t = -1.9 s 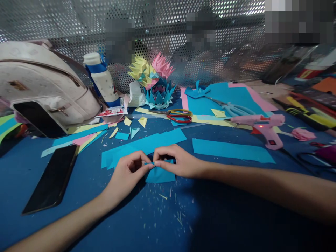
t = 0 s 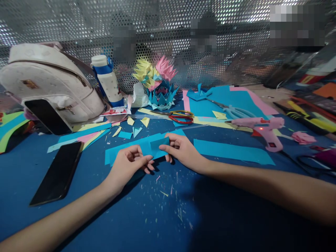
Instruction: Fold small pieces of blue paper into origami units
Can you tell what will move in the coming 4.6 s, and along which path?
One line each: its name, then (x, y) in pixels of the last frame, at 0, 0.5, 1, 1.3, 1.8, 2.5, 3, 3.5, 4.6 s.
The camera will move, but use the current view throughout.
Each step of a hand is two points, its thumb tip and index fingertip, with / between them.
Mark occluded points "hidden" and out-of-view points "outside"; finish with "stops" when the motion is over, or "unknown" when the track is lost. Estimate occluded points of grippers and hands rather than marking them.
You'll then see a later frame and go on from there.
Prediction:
small blue paper piece: (159, 147) (163, 140) (161, 140) (158, 144) (157, 147) (152, 158) (152, 149) (159, 125) (154, 127)
small blue paper piece: (145, 150) (146, 148) (130, 172) (132, 173) (138, 164) (145, 162) (149, 152) (159, 125) (154, 127)
long blue paper strip: (140, 143) (140, 143) (140, 143) (140, 143) (140, 143) (140, 143) (140, 143) (140, 143) (149, 151)
left hand: (155, 155)/(146, 160) (151, 152)/(144, 160) (123, 132)/(128, 128) (131, 164)/(134, 154) (139, 165)/(139, 159) (148, 161)/(150, 157) (145, 151)/(149, 149) (139, 148)/(140, 140) (136, 141)/(135, 142)
right hand: (158, 148)/(163, 149) (162, 138)/(169, 140) (162, 137)/(169, 144) (160, 141)/(168, 148) (159, 146)/(160, 147) (155, 158)/(157, 156) (157, 151)/(156, 147) (166, 126)/(167, 117) (162, 148)/(159, 152)

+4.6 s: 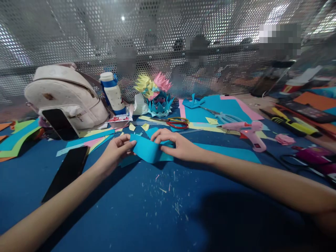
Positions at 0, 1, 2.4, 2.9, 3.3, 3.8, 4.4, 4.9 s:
long blue paper strip: (149, 150) (164, 178) (149, 145) (149, 145) stops
left hand: (138, 142)/(136, 143) (152, 161)/(147, 161) (139, 147)/(137, 154) (143, 148)/(139, 154) (145, 150)/(143, 156) stops
right hand: (159, 148)/(157, 150) (170, 162)/(170, 172) (157, 151)/(154, 144) (157, 150)/(154, 144) (156, 151)/(157, 141) stops

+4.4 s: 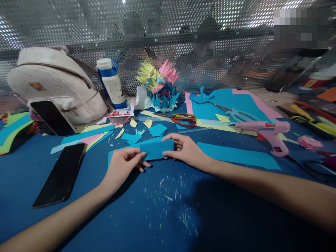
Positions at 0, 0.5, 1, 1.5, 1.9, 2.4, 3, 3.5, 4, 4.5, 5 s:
left hand: (147, 153)/(147, 158) (147, 153)/(146, 159) (147, 152)/(144, 161) (145, 150)/(140, 159) (142, 148)/(139, 156) (148, 153)/(144, 163) (149, 154)/(144, 165) (148, 152)/(143, 161) (144, 150)/(140, 159) (149, 155)/(145, 164) (152, 156)/(146, 166)
right hand: (162, 155)/(163, 142) (162, 155)/(163, 143) (163, 151)/(169, 146) (165, 142)/(173, 147) (166, 142)/(171, 145) (165, 145)/(174, 146) (168, 139)/(171, 143) (166, 144)/(174, 147) (165, 143)/(174, 149) (164, 146)/(167, 148) (171, 134)/(179, 150)

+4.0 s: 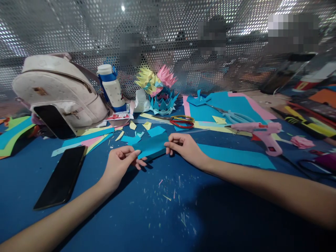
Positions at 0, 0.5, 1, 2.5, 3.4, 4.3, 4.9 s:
long blue paper strip: (153, 147) (155, 152) (159, 153) (154, 170) (161, 192) (162, 186) (162, 187)
left hand: (143, 151)/(140, 160) (148, 156)/(144, 165) (150, 156)/(145, 166) (143, 153)/(148, 138) (159, 178)/(159, 180) (156, 173)/(159, 175) (157, 173)/(160, 175)
right hand: (163, 144)/(172, 150) (163, 147)/(166, 149) (169, 136)/(177, 151) (163, 170)/(160, 171) (160, 181)/(166, 185) (161, 177)/(166, 179) (160, 179)/(166, 180)

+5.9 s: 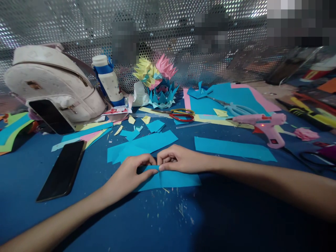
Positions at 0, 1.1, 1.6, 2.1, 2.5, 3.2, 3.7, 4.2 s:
long blue paper strip: (161, 178) (157, 173) (157, 173) (157, 173) (157, 172) (148, 157) (154, 169) (152, 161)
left hand: (157, 169)/(158, 170) (151, 160)/(144, 172) (151, 160)/(142, 173) (150, 160)/(141, 172) (150, 161)/(142, 171) (143, 151)/(143, 154) (151, 156)/(149, 140) (145, 149)/(145, 138)
right hand: (160, 170)/(163, 172) (156, 161)/(167, 164) (156, 160)/(167, 163) (157, 160)/(170, 164) (158, 159)/(172, 162) (166, 138)/(161, 133) (163, 160)/(151, 157) (160, 166)/(146, 158)

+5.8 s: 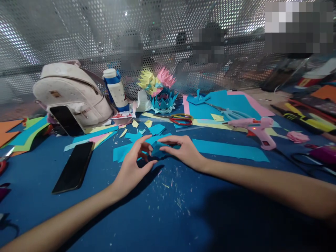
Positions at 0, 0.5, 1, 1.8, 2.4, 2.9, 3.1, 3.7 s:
long blue paper strip: (157, 148) (157, 151) (157, 154) (157, 154) (157, 153) (157, 154) (157, 154) (157, 157)
left hand: (156, 160)/(152, 138) (155, 155)/(151, 154) (153, 152)/(152, 150) (154, 153)/(151, 154) (154, 154)/(149, 160) stops
right hand: (160, 149)/(156, 144) (157, 151)/(160, 147) (155, 157)/(158, 151) (155, 158)/(158, 151) (156, 156)/(161, 150) (158, 148)/(164, 152) (159, 147)/(162, 151) (161, 146)/(162, 151)

